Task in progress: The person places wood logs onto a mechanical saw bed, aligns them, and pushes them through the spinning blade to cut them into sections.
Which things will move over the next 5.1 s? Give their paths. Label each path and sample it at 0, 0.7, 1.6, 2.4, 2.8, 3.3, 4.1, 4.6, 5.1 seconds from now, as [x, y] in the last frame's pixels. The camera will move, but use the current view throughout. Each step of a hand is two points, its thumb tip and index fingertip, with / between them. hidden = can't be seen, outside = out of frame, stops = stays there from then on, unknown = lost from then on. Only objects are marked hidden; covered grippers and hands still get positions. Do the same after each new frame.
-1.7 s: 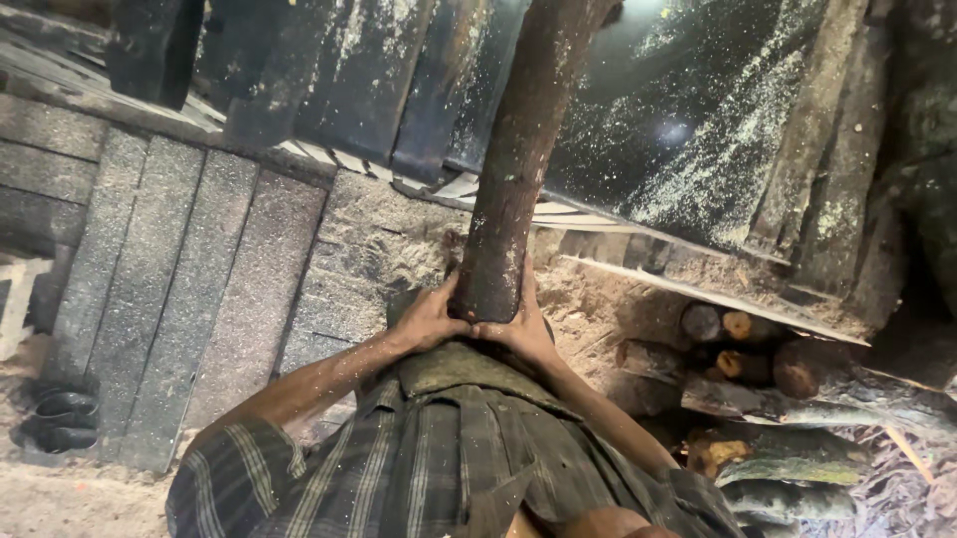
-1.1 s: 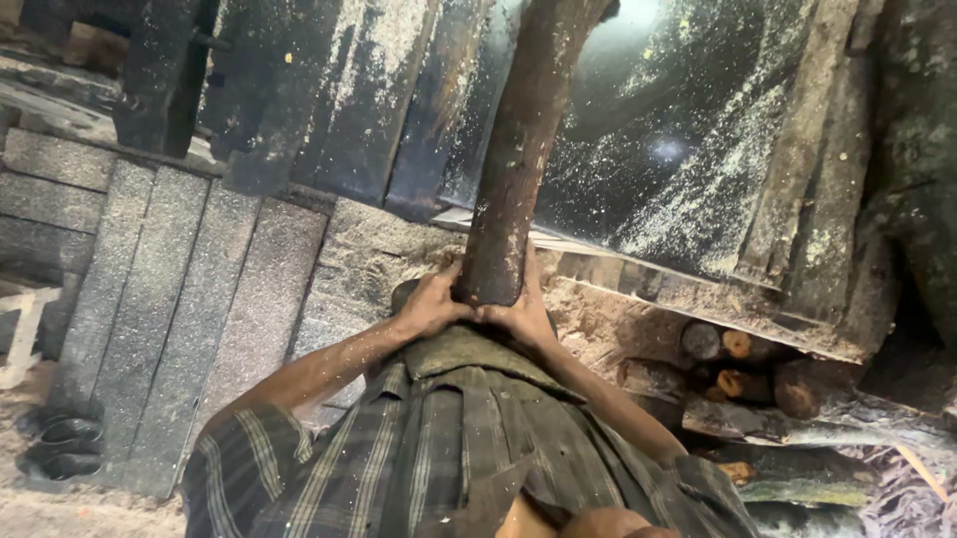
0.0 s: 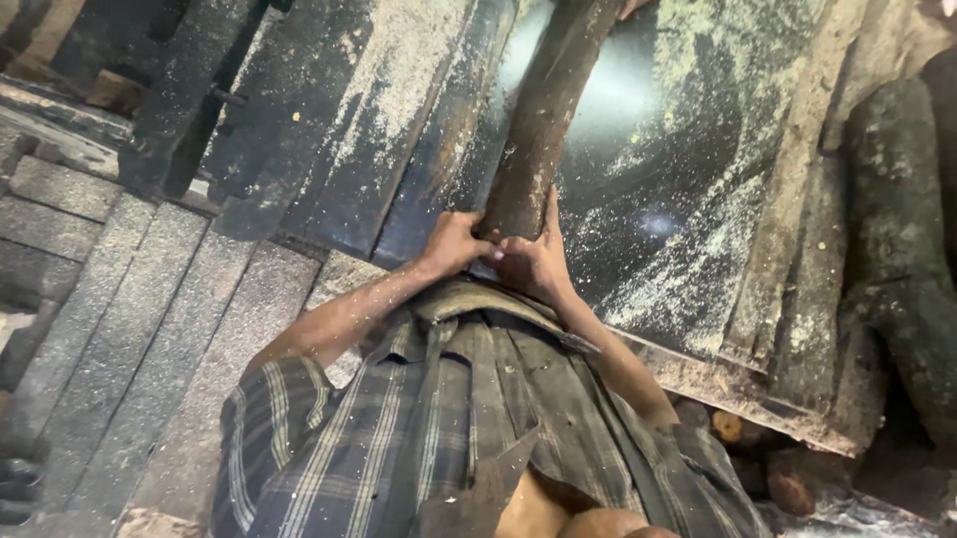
bark-covered wood log: [550, 108] [570, 63] [631, 41] [585, 262] [540, 290] [537, 283] [548, 237] [558, 200] [561, 160]
left hand: [497, 250]/[493, 226] [492, 172]/[471, 133] [407, 189]/[394, 162] [524, 341]/[516, 313] [479, 412]/[468, 372] [477, 420]/[462, 372] [492, 369]/[479, 326] [503, 310]/[493, 276] [513, 229]/[510, 204]
right hand: [510, 246]/[556, 190] [579, 91]/[590, 75] [740, 142]/[703, 159] [534, 364]/[599, 314] [476, 433]/[533, 375] [473, 438]/[523, 387] [497, 381]/[535, 331] [514, 320]/[548, 279] [536, 241]/[565, 205]

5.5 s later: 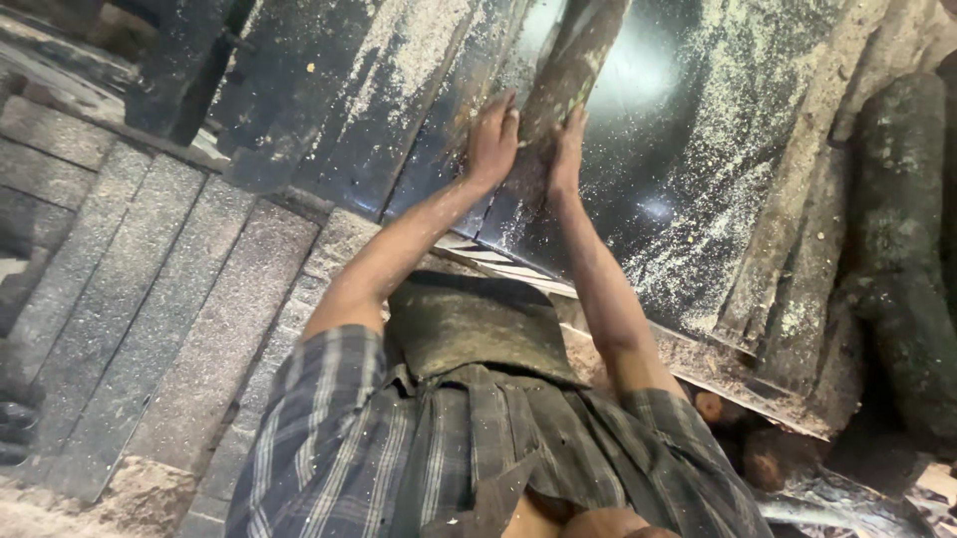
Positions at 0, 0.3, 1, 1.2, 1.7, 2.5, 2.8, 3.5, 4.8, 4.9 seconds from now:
bark-covered wood log: [568, 82] [569, 80] [640, 101] [663, 107] [634, 190] [524, 258] [520, 249] [532, 214] [510, 176] [515, 162]
thin spacer strip: hidden hidden [372, 114] [378, 150] [427, 179] [430, 133] stops
dark flat guide bar: [453, 112] [453, 112] [483, 127] [495, 144] [499, 179] stops
left hand: [513, 113]/[514, 96] [485, 91]/[467, 56] [386, 177]/[337, 136] [370, 239]/[348, 207] [375, 305]/[357, 268] [441, 450]/[429, 369] [431, 445]/[420, 364] [430, 426]/[432, 337] [450, 307]/[436, 263] [449, 305]/[436, 264]
right hand: [563, 123]/[580, 101] [599, 97]/[579, 83] [468, 176]/[447, 179] [490, 201]/[475, 199] [606, 211]/[665, 184] [464, 318]/[531, 284] [459, 308]/[524, 275] [467, 289]/[532, 254] [444, 337]/[478, 285] [444, 337]/[479, 286]

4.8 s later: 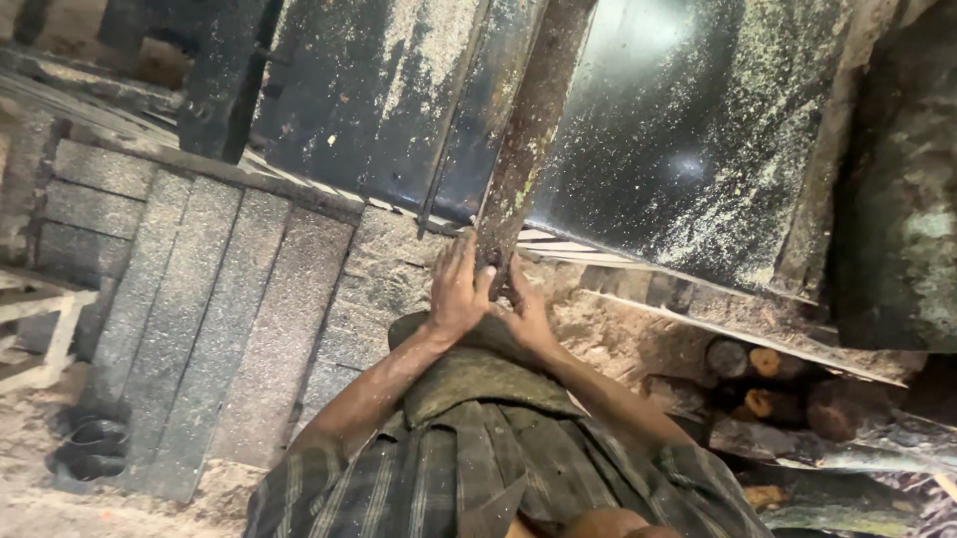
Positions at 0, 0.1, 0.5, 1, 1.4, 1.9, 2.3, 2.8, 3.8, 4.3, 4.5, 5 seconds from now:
bark-covered wood log: [528, 131] [531, 117] [543, 89] [559, 21] outside outside outside hidden hidden hidden hidden hidden
green-handled brush: hidden hidden hidden hidden hidden hidden hidden outside [604, 296] [667, 237] [715, 244] [827, 260]
metal scraper blade: hidden hidden hidden hidden hidden hidden hidden hidden hidden [363, 41] [369, 23] [359, 2]
left hand: [489, 270]/[471, 231] [488, 268]/[471, 232] [493, 226]/[485, 194] [531, 90]/[513, 62] [400, 96]/[366, 52] [325, 153]/[303, 125] [318, 157]/[307, 134] [345, 160]/[332, 139] [335, 167]/[324, 148] [365, 84]/[332, 59] [370, 72]/[346, 42] [346, 57]/[338, 23]
right hand: [487, 304]/[513, 251] [487, 304]/[514, 253] [493, 266]/[522, 216] [523, 156]/[537, 132] [475, 121]/[487, 90] outside outside outside [592, 337]/[583, 338] [765, 195]/[744, 191] unknown

